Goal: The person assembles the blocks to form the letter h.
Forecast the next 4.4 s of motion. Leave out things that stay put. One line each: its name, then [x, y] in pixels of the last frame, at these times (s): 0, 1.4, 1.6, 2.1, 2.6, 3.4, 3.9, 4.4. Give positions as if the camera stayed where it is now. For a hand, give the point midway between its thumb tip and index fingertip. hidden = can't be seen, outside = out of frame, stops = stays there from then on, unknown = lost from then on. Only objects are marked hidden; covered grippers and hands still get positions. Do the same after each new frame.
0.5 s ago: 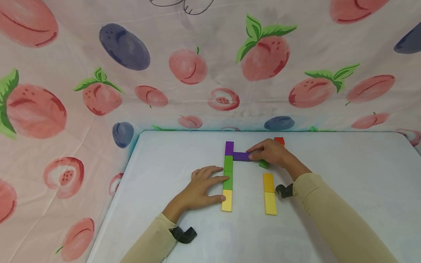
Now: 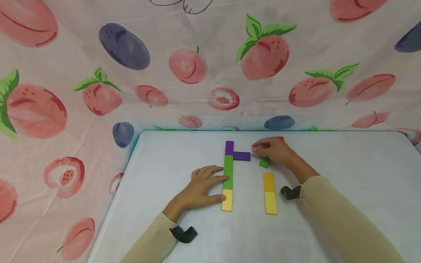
green square block: [264, 162] [264, 162] [264, 162] [263, 162] [259, 158] [256, 158] stops
right hand: [253, 149] [265, 161] [264, 162] [263, 160] [259, 156] stops

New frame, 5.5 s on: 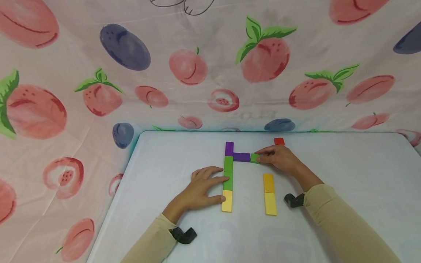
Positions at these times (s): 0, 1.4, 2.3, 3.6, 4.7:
orange square block: hidden [280, 151] [281, 150] [269, 161] [266, 161]
right hand: [257, 157] [276, 144] [283, 150] [271, 159] [268, 159]

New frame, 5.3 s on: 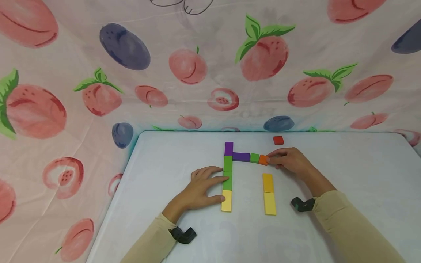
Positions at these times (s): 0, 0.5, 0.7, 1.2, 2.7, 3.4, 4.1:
right hand: [267, 158] [267, 158] [267, 159] [268, 158] [278, 141] [281, 140] [282, 146]

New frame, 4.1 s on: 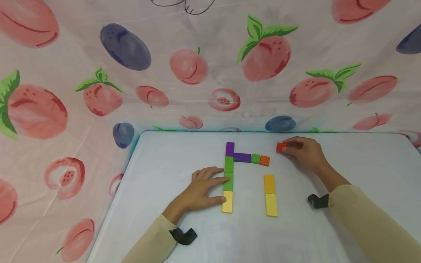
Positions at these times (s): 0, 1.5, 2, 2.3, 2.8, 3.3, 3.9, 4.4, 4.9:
red square block: [282, 148] [270, 169] [269, 169] [269, 169] stops
right hand: [283, 147] [273, 167] [272, 168] [271, 168] [273, 170] [273, 174] [271, 185] [270, 188] [270, 189]

